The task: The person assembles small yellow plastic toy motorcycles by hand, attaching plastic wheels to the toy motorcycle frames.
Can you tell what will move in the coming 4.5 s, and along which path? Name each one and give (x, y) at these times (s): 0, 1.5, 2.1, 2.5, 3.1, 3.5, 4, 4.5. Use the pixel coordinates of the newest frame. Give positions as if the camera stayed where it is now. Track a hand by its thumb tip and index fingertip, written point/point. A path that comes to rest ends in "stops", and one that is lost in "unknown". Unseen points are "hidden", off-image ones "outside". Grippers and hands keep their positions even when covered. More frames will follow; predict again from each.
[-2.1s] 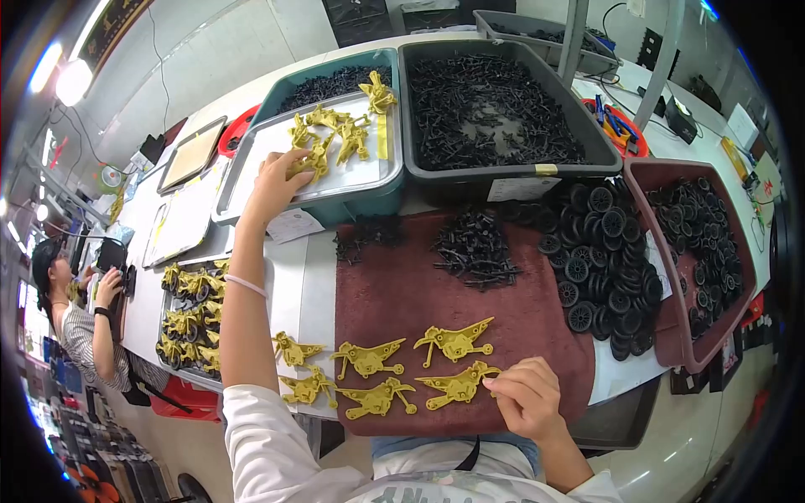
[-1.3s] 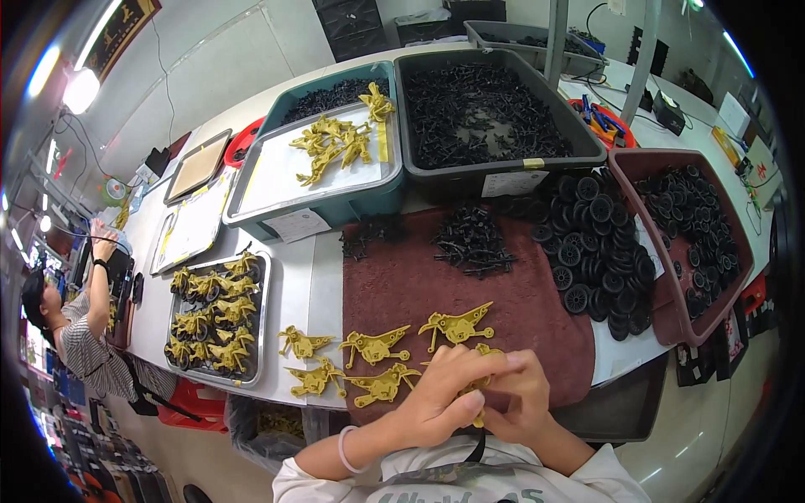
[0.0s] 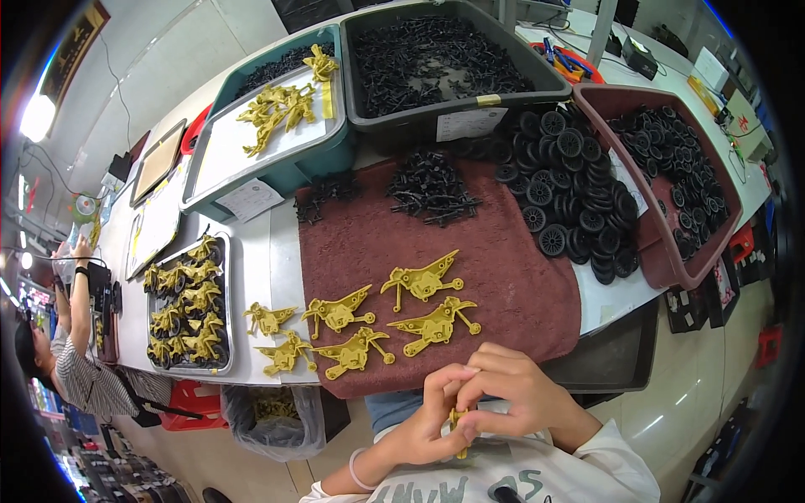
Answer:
yellow motorcycle frame half: hidden (493, 387) (511, 303) (508, 310) (524, 318) (521, 304) (525, 313) (525, 313)
yellow motorcycle frame half: (459, 428) (437, 432) (367, 431) (364, 419) (366, 408) (379, 397) (428, 399) (517, 268)
left hand: (472, 428)/(465, 367) (450, 408)/(440, 391) (368, 389)/(377, 388) (343, 384)/(365, 384) (322, 378)/(333, 364) (348, 379)/(348, 361) (389, 382)/(404, 309) (310, 294)/(329, 255)
right hand: (457, 425)/(468, 404) (498, 368)/(507, 356) (543, 307)/(544, 281) (528, 324)/(532, 309) (524, 307)/(529, 286) (530, 290)/(544, 276) (443, 405)/(423, 347) (506, 284)/(527, 218)

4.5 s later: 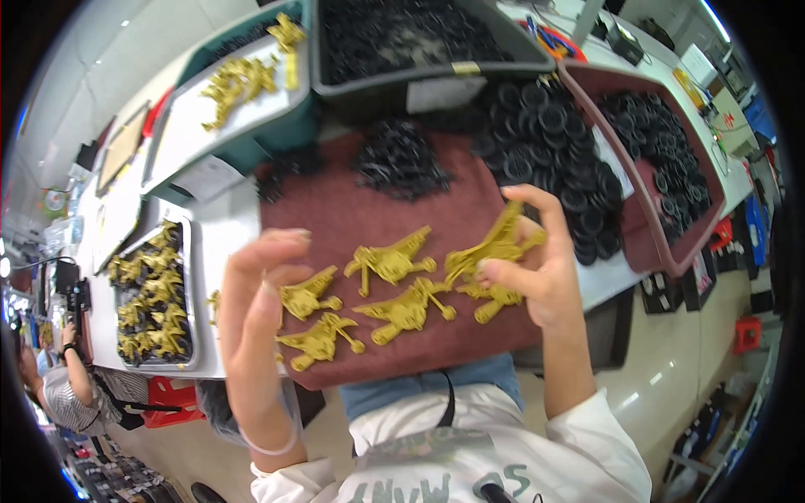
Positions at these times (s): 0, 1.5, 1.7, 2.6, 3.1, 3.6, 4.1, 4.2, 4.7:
yellow motorcycle frame half: (496, 249) (462, 246) (476, 238) (484, 231) stops
left hand: (264, 285)/(286, 238) (444, 282)/(462, 276) (463, 306)/(492, 301) (389, 370)/(400, 358) (454, 352)/(470, 325) (549, 138)/(556, 119) (553, 132)/(550, 95) (531, 130)/(526, 89) (222, 385)/(199, 360)
right hand: (484, 267)/(506, 195) (483, 262)/(461, 207) (500, 265)/(487, 226) (608, 94)/(605, 82) (583, 189)/(579, 167) (586, 183)/(576, 166) (582, 182)/(578, 173) (583, 183)/(578, 174) (576, 176)/(563, 169)

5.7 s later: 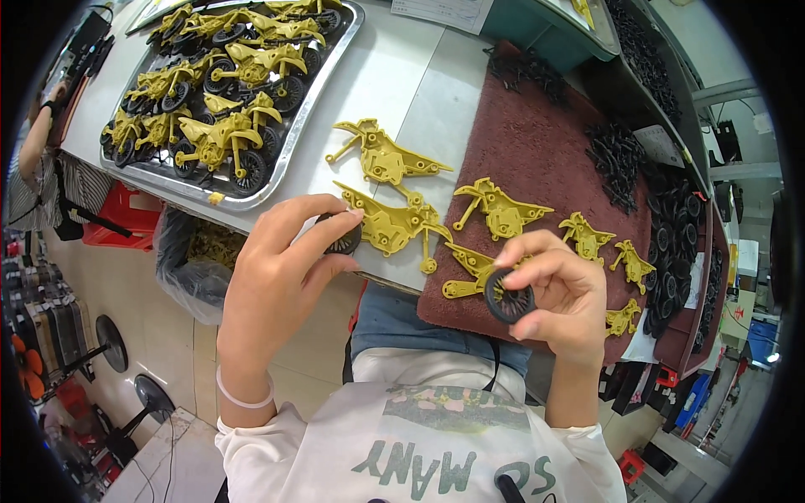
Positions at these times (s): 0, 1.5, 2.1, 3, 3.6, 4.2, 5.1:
yellow motorcycle frame half: (392, 223) (380, 215) hidden hidden (375, 215) stops
black spoked toy wheel: (338, 234) (327, 225) hidden hidden (344, 218) stops
black spoked toy wheel: (508, 296) (419, 257) hidden hidden (408, 256) (408, 256) hidden
black spoked toy wheel: hidden hidden hidden (677, 210) (442, 266) (483, 292) (480, 271)
black spoked toy wheel: hidden hidden hidden hidden hidden (677, 288) (564, 317)
left hand: (345, 260)/(352, 215) (326, 250)/(333, 203) (588, 237)/(603, 212) (653, 219)/(664, 196) (369, 295)/(377, 223) (440, 321)/(460, 282) (434, 292)/(446, 253)
right hand: (507, 341)/(508, 278) (414, 294)/(421, 272) (663, 257)/(674, 237) (668, 278)/(674, 257) (681, 289)/(682, 268) (678, 280)/(682, 270) (554, 335)/(572, 299)

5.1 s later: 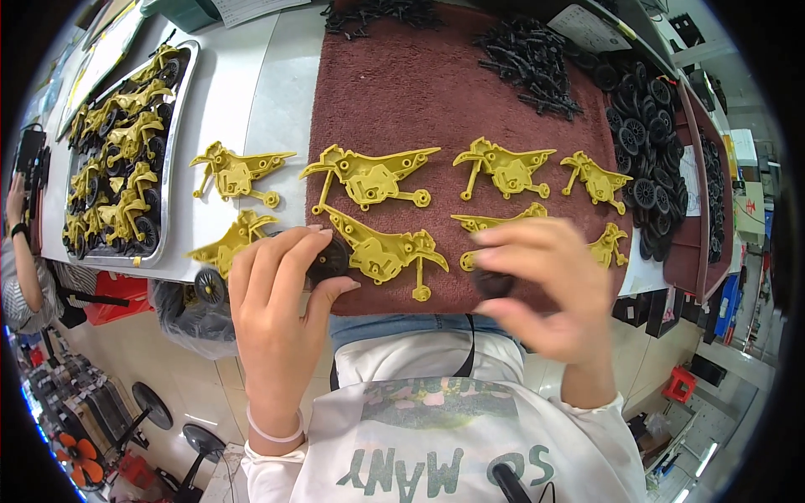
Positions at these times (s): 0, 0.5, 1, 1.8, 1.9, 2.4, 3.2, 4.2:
yellow motorcycle frame half: (234, 246) hidden hidden (239, 215) (240, 212) (250, 220) (244, 229) (244, 229)
yellow motorcycle frame half: (381, 253) (385, 249) (386, 236) (388, 235) (387, 239) (376, 221) hidden (391, 218)
black spoked toy wheel: hidden hidden hidden (279, 224) (277, 225) (275, 256) hidden hidden
black spoked toy wheel: (494, 277) (426, 303) (433, 279) (449, 268) (450, 266) hidden hidden (473, 258)
black spoked toy wheel: hidden hidden hidden hidden hidden hidden (656, 199) (668, 229)
left hand: (338, 283)/(323, 242) (342, 276)/(325, 230) (339, 283)/(321, 229) (222, 248)/(226, 212) (244, 259)/(242, 216) (249, 270)/(250, 241) (621, 151)/(629, 129) (476, 249)/(491, 182)
right hand: (492, 300)/(493, 253) (424, 330)/(410, 299) (436, 301)/(425, 270) (429, 294)/(423, 254) (426, 291)/(420, 253) (390, 269)/(397, 234) (648, 208)/(656, 194) (651, 235)/(668, 219)

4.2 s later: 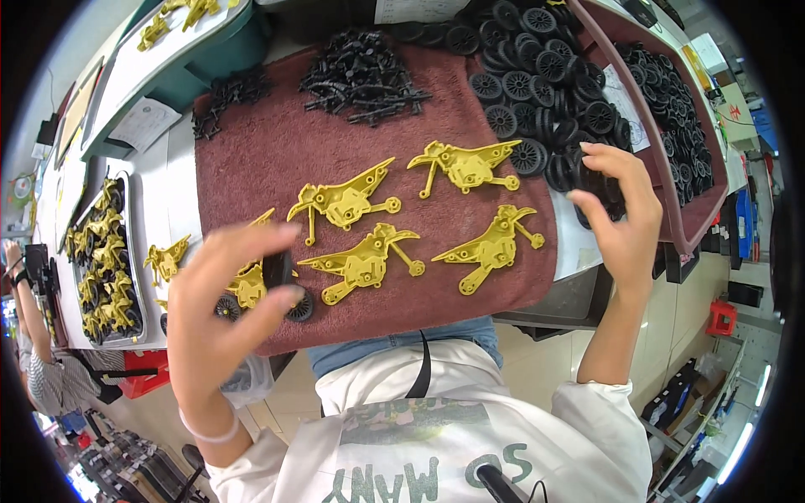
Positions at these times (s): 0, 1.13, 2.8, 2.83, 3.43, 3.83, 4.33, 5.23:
black spoked toy wheel: (277, 268) (323, 304) hidden hidden (324, 299) stops
black spoked toy wheel: (591, 180) (409, 271) stops
black spoked toy wheel: hidden hidden (542, 98) (543, 94) (415, 332) (400, 328) (437, 331) (459, 272)
black spoked toy wheel: hidden hidden hidden hidden (574, 260) (582, 259) (584, 270) (542, 263)
left hand: (289, 300)/(279, 243) (340, 322)/(333, 286) (558, 109)/(551, 99) (561, 100)/(553, 93) (405, 343)/(409, 339) (398, 344)/(392, 336) (428, 342)/(440, 307) (459, 296)/(459, 253)
right hand: (573, 196)/(586, 167) (422, 299)/(409, 261) (615, 164)/(618, 146) (616, 166)/(620, 148) (556, 267)/(568, 249) (559, 266)/(572, 248) (564, 281)/(576, 260) (520, 283)/(538, 249)

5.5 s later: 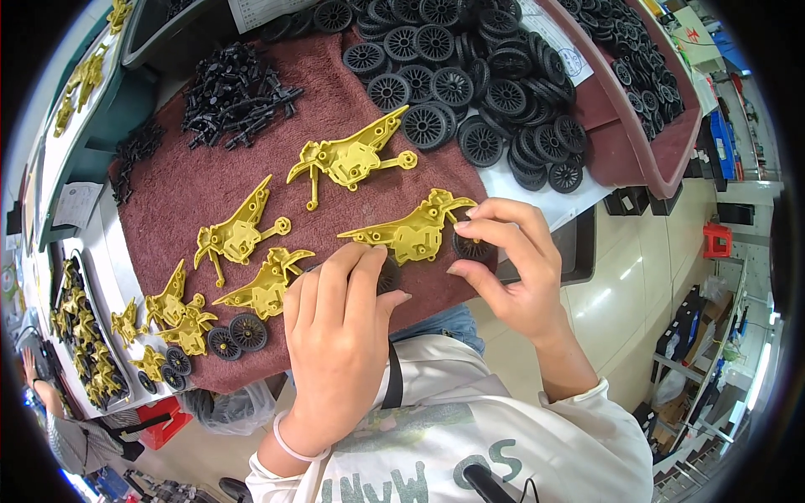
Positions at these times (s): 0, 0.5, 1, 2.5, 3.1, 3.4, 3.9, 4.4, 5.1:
small black plastic handlebar: hidden hidden hidden (432, 133) (449, 145) (475, 163) (485, 176) (302, 351) (277, 359)
left hand: (391, 298)/(373, 254) (349, 308)/(323, 263) (257, 134)/(242, 127) (156, 144)/(149, 142) (160, 140)/(153, 133) (153, 143)/(149, 133) (170, 280)/(187, 265) (287, 358)/(269, 328) (279, 363)/(276, 347)
right hand: (455, 269)/(464, 230) (479, 259)/(489, 225) (447, 216)/(438, 193) (457, 160)/(419, 92) (468, 173)/(434, 115) (487, 169)/(465, 157) (469, 186)/(462, 167) (319, 354)/(308, 335) (423, 244)/(418, 227)

